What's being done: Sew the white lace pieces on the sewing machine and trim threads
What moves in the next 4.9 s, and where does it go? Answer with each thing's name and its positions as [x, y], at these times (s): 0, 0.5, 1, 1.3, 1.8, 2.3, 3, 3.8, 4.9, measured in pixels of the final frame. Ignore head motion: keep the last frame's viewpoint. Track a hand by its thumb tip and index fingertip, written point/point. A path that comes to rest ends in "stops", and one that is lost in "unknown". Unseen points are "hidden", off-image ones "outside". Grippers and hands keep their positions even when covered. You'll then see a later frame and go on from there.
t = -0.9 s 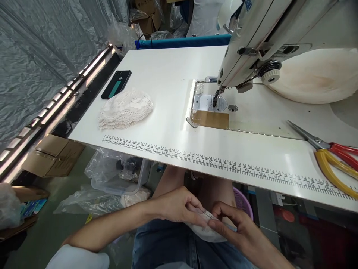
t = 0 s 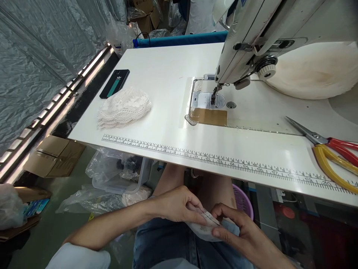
white lace piece with sheer mesh: [211, 228] [211, 227] [211, 229] [212, 230] [212, 231] [212, 233] [208, 228] [202, 226] [217, 206]
white patterned lace piece: [207, 224] [208, 225] [210, 227] [210, 227] [208, 229] [208, 232] [201, 227] [192, 222] [130, 111]
left hand: [210, 225]/[208, 220] [202, 229]/[204, 223] [205, 238]/[208, 225] [216, 235]/[211, 225] [215, 228]/[210, 224] [219, 230]/[212, 226] [207, 223]/[205, 218] [209, 220]/[202, 217] [178, 103]/[176, 89]
right hand: [209, 225]/[212, 224] [210, 217]/[217, 226] [212, 219]/[219, 230] [210, 221]/[218, 232] [210, 225]/[212, 226] [210, 215]/[215, 229] [212, 223]/[214, 221] [212, 221]/[217, 222] [242, 204]/[234, 211]

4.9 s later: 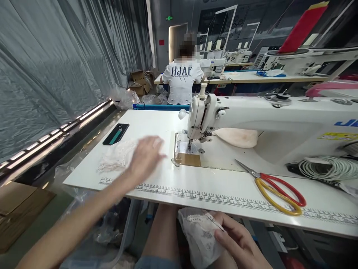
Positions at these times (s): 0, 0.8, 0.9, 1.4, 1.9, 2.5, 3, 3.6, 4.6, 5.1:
white lace piece with sheer mesh: [200, 235] [214, 249] [213, 249] [215, 264] [213, 262] [211, 257] [211, 256] [210, 247] outside [215, 263]
left hand: [167, 153]/[165, 144] [218, 247]/[214, 255] [214, 248]/[213, 255] [224, 256]/[219, 255] [221, 248]/[213, 248] [219, 250]/[211, 249] [216, 246]/[213, 250] [214, 248]/[214, 252] [217, 250]/[213, 253] [218, 245]/[212, 254]
right hand: [215, 228]/[213, 238] [222, 243]/[218, 243] [220, 241]/[216, 244] [230, 238]/[231, 252] outside/[251, 258] [247, 250]/[248, 260] [217, 249]/[222, 261] [219, 257]/[218, 264] outside/[250, 267] [216, 248]/[222, 265]

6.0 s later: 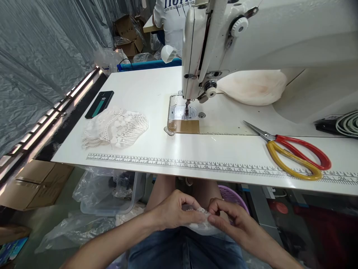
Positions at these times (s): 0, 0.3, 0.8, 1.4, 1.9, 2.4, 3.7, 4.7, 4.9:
white lace piece with sheer mesh: [205, 223] [208, 223] [206, 221] [202, 222] [166, 145] [174, 142] [180, 140] [173, 132] [177, 131]
left hand: [209, 218]/[204, 221] [209, 230]/[205, 223] [204, 223]/[201, 219] [201, 218]/[197, 213] [179, 127]/[173, 127] [185, 123]/[181, 121] [180, 119]/[183, 127] [174, 117]/[187, 111] [178, 115]/[186, 115]
right hand: [207, 216]/[212, 224] [208, 211]/[217, 225] [210, 208]/[214, 223] [197, 208]/[207, 219] [184, 125]/[191, 132] [198, 124]/[188, 125] [201, 129]/[187, 126] [201, 125]/[188, 119] [202, 125]/[189, 119]

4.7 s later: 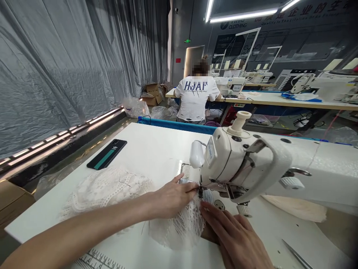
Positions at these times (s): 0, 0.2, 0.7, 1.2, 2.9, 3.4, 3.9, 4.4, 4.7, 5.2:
white lace piece with sheer mesh: [179, 223] [185, 227] [192, 226] [194, 224] hidden hidden hidden hidden hidden hidden
white patterned lace piece: [111, 192] [111, 192] [111, 192] [111, 192] [125, 198] hidden outside hidden outside outside
left hand: [183, 200]/[200, 196] [189, 204]/[199, 205] [199, 214]/[201, 213] [194, 207]/[201, 215] [147, 186]/[143, 179] unknown
right hand: [218, 227]/[201, 208] [219, 227]/[201, 208] [218, 234]/[202, 219] [219, 230]/[203, 217] unknown

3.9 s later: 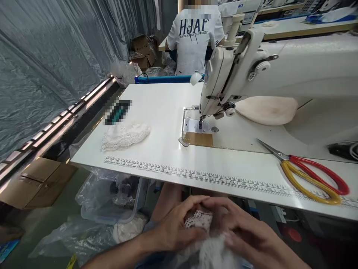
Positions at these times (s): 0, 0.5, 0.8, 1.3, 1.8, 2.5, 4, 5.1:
white lace piece with sheer mesh: [215, 253] [216, 244] [221, 244] [222, 243] [220, 238] [217, 244] [214, 240] [217, 233]
white patterned lace piece: [199, 224] [208, 234] [212, 236] [212, 236] [213, 232] [210, 238] [208, 238] [211, 230]
left hand: [211, 238]/[209, 198] [213, 230]/[212, 211] [213, 230]/[213, 232] [220, 249]/[208, 237] [211, 234]/[212, 236] [212, 234]/[210, 221] [210, 249]/[208, 238] [217, 244]/[208, 242]
right hand: [225, 246]/[224, 255] [213, 228]/[217, 239] [215, 229]/[220, 240] [217, 228]/[218, 235] [215, 229]/[217, 238] [213, 231]/[210, 226] [216, 236]/[219, 238] [215, 234]/[219, 242]

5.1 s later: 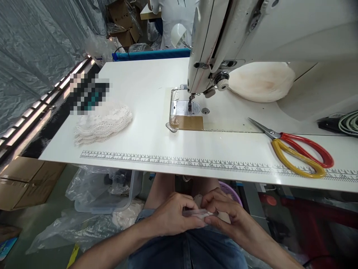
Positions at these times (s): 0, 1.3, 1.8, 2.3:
white lace piece with sheer mesh: [206, 217] [205, 222] [203, 226] [202, 229]
white patterned lace piece: [200, 214] [199, 218] [198, 222] [197, 226]
left hand: [206, 227]/[197, 225] [209, 227]/[200, 225] [200, 227]/[191, 226] [200, 230]/[186, 228]

